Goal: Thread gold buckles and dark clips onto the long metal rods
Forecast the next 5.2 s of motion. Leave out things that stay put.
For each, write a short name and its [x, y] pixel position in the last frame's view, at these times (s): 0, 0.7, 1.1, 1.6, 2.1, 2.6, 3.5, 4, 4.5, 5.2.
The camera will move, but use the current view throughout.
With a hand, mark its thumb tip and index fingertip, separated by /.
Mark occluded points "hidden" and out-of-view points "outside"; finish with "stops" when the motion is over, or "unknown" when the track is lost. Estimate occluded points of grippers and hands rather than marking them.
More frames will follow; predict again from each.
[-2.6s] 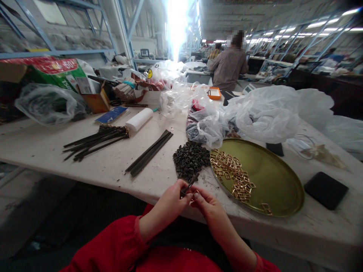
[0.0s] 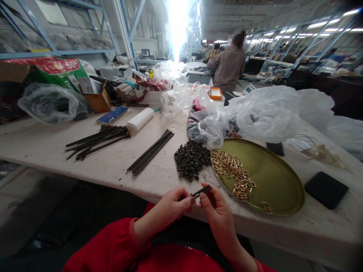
long dark strap: [192, 196] [184, 200] [185, 201] [185, 200] [185, 204] [184, 189] [186, 189] [185, 192] [185, 189] [185, 198]
small dark loop clip: hidden hidden hidden hidden hidden [200, 177] [194, 189] [194, 192] [194, 188] hidden
left hand: [193, 199]/[190, 204] [192, 202]/[191, 206] [194, 201]/[193, 205] [194, 198]/[190, 205] [193, 205]/[196, 192] [190, 189]/[193, 191] [191, 190]/[194, 190] [191, 193]/[194, 195] [190, 190]/[194, 190] [191, 198]/[192, 207]
right hand: [202, 195]/[199, 190] [199, 205]/[198, 207] [198, 199]/[197, 199] [199, 205]/[197, 198] [199, 200]/[198, 194] [199, 179]/[198, 179] [195, 191]/[196, 195] [195, 195]/[196, 198] [193, 191]/[195, 194] [197, 196]/[191, 197]

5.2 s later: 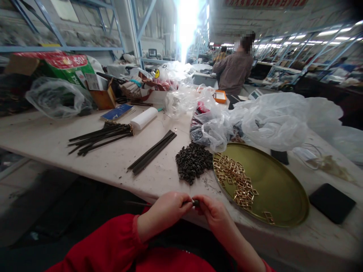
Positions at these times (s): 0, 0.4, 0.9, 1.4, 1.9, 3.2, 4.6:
long dark strap: [186, 202] [192, 203] [187, 207] [184, 202] [187, 208] [190, 214] [200, 227]
gold buckle: [194, 203] [195, 204] [196, 205] [197, 200] [205, 205] [208, 212] [212, 227]
left hand: [192, 203]/[192, 211] [190, 207]/[200, 201] [193, 206]/[196, 188] [194, 198]/[190, 196] [198, 209]/[196, 213] [196, 221]/[200, 214] [198, 227]/[195, 238]
right hand: [199, 201]/[192, 202] [195, 206]/[195, 205] [198, 203]/[190, 197] [199, 201]/[193, 194] [201, 204]/[200, 198] [202, 213]/[201, 212] [204, 225]/[200, 224]

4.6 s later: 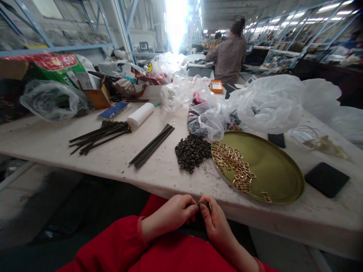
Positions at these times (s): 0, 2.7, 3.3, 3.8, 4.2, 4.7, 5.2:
long dark strap: hidden [149, 146] [165, 186] [164, 185] [167, 187] [171, 197] [181, 183]
small dark loop clip: hidden hidden [191, 172] [197, 170] stops
left hand: [197, 208]/[195, 217] [158, 129]/[158, 129] [175, 179]/[178, 181] [175, 179]/[181, 177] [178, 180]/[185, 178] [181, 185]/[190, 185] [184, 183]/[187, 184]
right hand: [203, 205]/[199, 205] [189, 170]/[187, 172] [190, 172]/[190, 173] [198, 172]/[195, 169] [197, 169]/[197, 169] [200, 171]/[199, 170] [199, 172]/[199, 170]

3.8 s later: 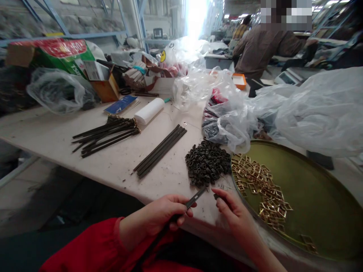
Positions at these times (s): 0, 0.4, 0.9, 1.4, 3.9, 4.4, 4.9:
long dark strap: [173, 220] [177, 222] [181, 239] [195, 214] [232, 216] [219, 206] [221, 205]
left hand: [189, 215]/[197, 210] [192, 214]/[202, 211] [196, 223]/[208, 222] [200, 217]/[203, 217] unknown
right hand: [218, 200]/[213, 192] [218, 197]/[215, 192] [221, 200]/[219, 195] [222, 203]/[219, 196] [250, 230]/[238, 218] [260, 188]/[262, 189] [256, 206]/[255, 210]

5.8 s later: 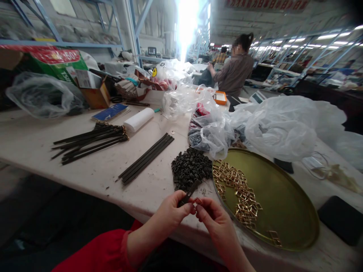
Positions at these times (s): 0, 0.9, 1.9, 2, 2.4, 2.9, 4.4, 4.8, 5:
long dark strap: [183, 202] [184, 207] [187, 218] [187, 218] [186, 224] [184, 228] [186, 226] [183, 236] [185, 233]
gold buckle: [195, 206] [195, 209] [196, 220] [195, 219] [194, 222] [194, 229] [196, 227] [192, 235] [196, 231]
left hand: [198, 204]/[193, 206] [194, 212]/[191, 217] [194, 221]/[196, 224] [195, 222]/[196, 226] [193, 232]/[195, 235] [193, 232]/[191, 239] [196, 229]/[194, 238] [187, 239]/[193, 217] [190, 238]/[195, 210]
right hand: [198, 207]/[195, 205] [196, 212]/[196, 206] [199, 221]/[197, 213] [197, 222]/[195, 215] [195, 223]/[194, 221] [214, 236]/[199, 230] [201, 237]/[196, 228] [200, 236]/[198, 240] [197, 228]/[197, 225]

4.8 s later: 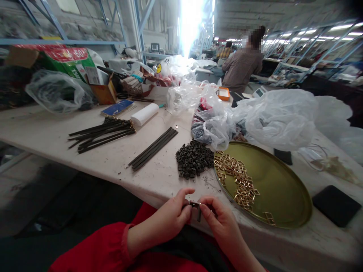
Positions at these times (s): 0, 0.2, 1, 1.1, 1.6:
long dark strap: [187, 206] [189, 204] [185, 182] [185, 182] [188, 187]
small dark loop clip: hidden hidden [197, 168] [198, 170] [198, 184]
left hand: [190, 207]/[195, 193] [193, 207]/[197, 187] [191, 182]/[189, 187] [191, 182]/[188, 188] [195, 186]/[196, 191]
right hand: [201, 205]/[199, 209] [199, 199]/[198, 199] [199, 168]/[197, 167] [199, 169]/[197, 169] [200, 186]/[200, 182]

